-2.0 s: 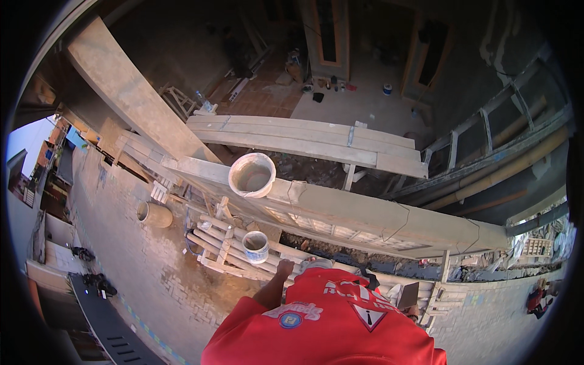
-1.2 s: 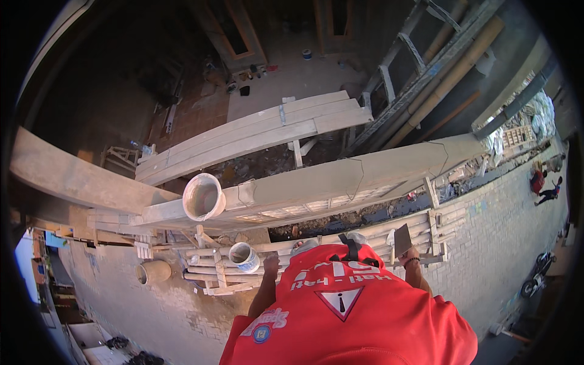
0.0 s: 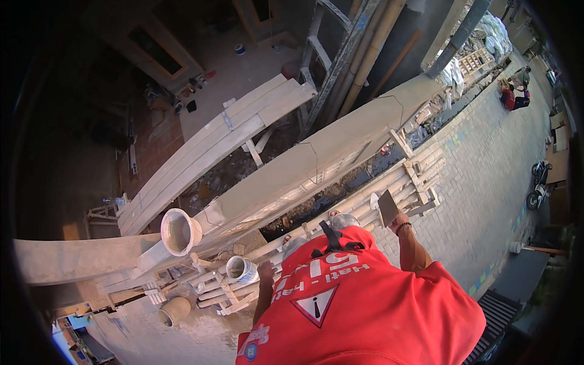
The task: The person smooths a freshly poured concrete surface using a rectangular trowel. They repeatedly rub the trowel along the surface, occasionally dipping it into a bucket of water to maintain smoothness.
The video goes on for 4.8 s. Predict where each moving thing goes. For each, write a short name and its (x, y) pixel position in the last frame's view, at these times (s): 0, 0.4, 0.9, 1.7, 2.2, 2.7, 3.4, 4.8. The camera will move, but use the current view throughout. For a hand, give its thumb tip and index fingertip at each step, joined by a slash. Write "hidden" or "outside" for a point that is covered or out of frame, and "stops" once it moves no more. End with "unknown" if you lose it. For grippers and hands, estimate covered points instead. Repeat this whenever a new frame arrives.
rectangular trowel with wooden handle: (388, 207) (383, 200) (384, 179) (386, 208) (386, 210) (390, 204) (396, 177) (329, 185)
left hand: (269, 261)/(271, 260) (262, 259)/(264, 258) (263, 257)/(264, 256) (264, 258)/(266, 259) (267, 255)/(266, 256) (275, 258)/(277, 258) (302, 272)/(302, 277) (288, 290)/(290, 289)
right hand: (392, 209)/(389, 207) (390, 201)/(390, 203) (393, 180)/(386, 176) (391, 208)/(390, 210) (390, 211)/(390, 213) (395, 205)/(397, 209) (395, 174)/(392, 176) (334, 182)/(325, 186)

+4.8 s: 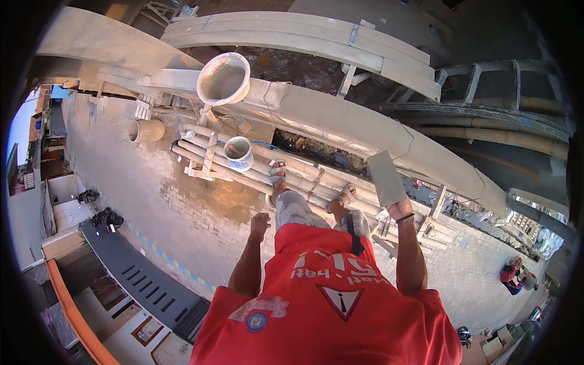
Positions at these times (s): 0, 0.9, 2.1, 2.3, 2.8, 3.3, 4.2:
rectangular trowel with wooden handle: (386, 178) (286, 108) (278, 103) (272, 102) stops
left hand: (266, 215)/(267, 215) (227, 235)/(230, 235) (222, 210)/(227, 211) (220, 206)/(224, 206) (235, 214)/(239, 215) (245, 197)/(249, 198) (196, 136)/(196, 138)
right hand: (396, 184)/(386, 178) (298, 114)/(297, 99) (293, 103)/(296, 94) (295, 111)/(302, 116) (192, 117)/(189, 107) (197, 89)/(186, 82) (187, 86)/(181, 78)

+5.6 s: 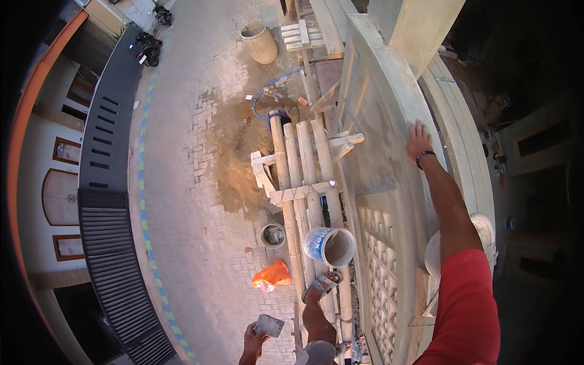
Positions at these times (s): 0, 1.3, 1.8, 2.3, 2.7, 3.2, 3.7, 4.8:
small grey-white sponge block: (269, 326) (390, 359) outside outside outside outside outside outside
left hand: (265, 331)/(260, 322) (378, 363)/(386, 346) outside outside outside outside outside outside
right hand: (407, 144)/(412, 122) (383, 353)/(379, 343) outside outside outside outside outside outside

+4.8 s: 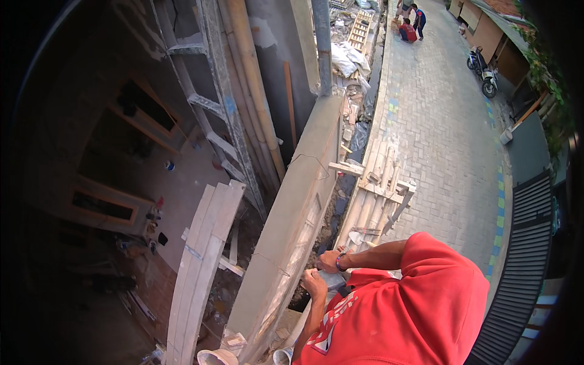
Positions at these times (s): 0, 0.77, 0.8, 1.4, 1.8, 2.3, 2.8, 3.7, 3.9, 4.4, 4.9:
small grey-white sponge block: (330, 278) (331, 264) (331, 263) (337, 252) (332, 243) (327, 258) (319, 253) (348, 221) (354, 205) (324, 126) (307, 140)
left hand: (315, 270)/(315, 271) (314, 259)/(315, 262) (313, 259)/(314, 262) (318, 247)/(319, 249) (321, 253)/(317, 252) (314, 253)/(320, 249) (316, 248)/(313, 246) (323, 227)/(323, 227) (354, 203)/(339, 204) (352, 257)/(339, 262) (362, 259)/(357, 263)
right hand: (319, 268)/(322, 266) (321, 245)/(324, 242) (322, 244)/(325, 240) (334, 242)/(333, 254) (336, 246)/(329, 238) (331, 258)/(324, 256) (325, 254)/(326, 255) (350, 215)/(344, 217) (355, 211)/(352, 207) (326, 133)/(323, 122) (314, 145)/(309, 136)

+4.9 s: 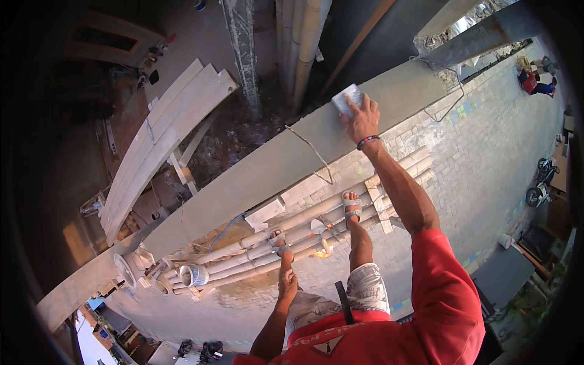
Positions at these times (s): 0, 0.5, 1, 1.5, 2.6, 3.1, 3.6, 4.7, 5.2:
small grey-white sponge block: (349, 100) (361, 97) (351, 95) (330, 121) (363, 105) (358, 134) (410, 105) (379, 85) (427, 97)
left hand: (296, 275)/(290, 270) (285, 286)/(281, 282) (293, 281)/(289, 277) (293, 283)/(289, 279) (298, 271)/(296, 267) (315, 269)/(313, 260) (305, 265)/(302, 259) (308, 272)/(305, 266) (309, 267)/(306, 262)
right hand: (352, 116)/(355, 97) (349, 116)/(350, 96) (347, 114)/(347, 95) (333, 128)/(330, 109) (371, 117)/(374, 98) (377, 129)/(376, 109) (396, 117)/(398, 98) (381, 96)/(378, 78) (418, 109)/(422, 92)

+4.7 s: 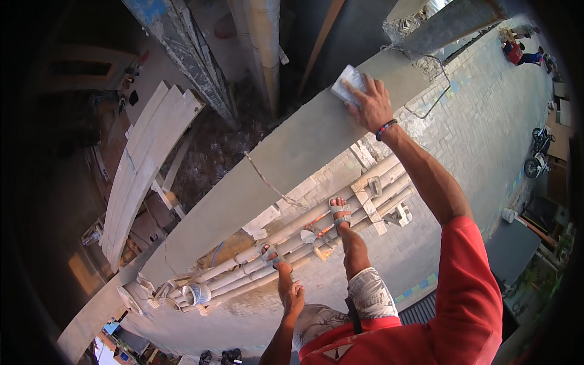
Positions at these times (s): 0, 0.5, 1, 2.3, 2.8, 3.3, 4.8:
small grey-white sponge block: (349, 85) (409, 91) (417, 81) (394, 91) (387, 85) (364, 83) (279, 145)
left hand: (301, 287)/(298, 280) (300, 282)/(297, 277) (301, 281)/(298, 276) (294, 278)/(291, 273) (299, 279)/(298, 274) (302, 275)/(298, 269) (275, 202)/(246, 191)
right hand: (353, 97)/(348, 78) (400, 106)/(403, 86) (409, 94)/(415, 75) (387, 109)/(388, 87) (380, 104)/(377, 82) (358, 107)/(354, 84) (291, 163)/(279, 144)

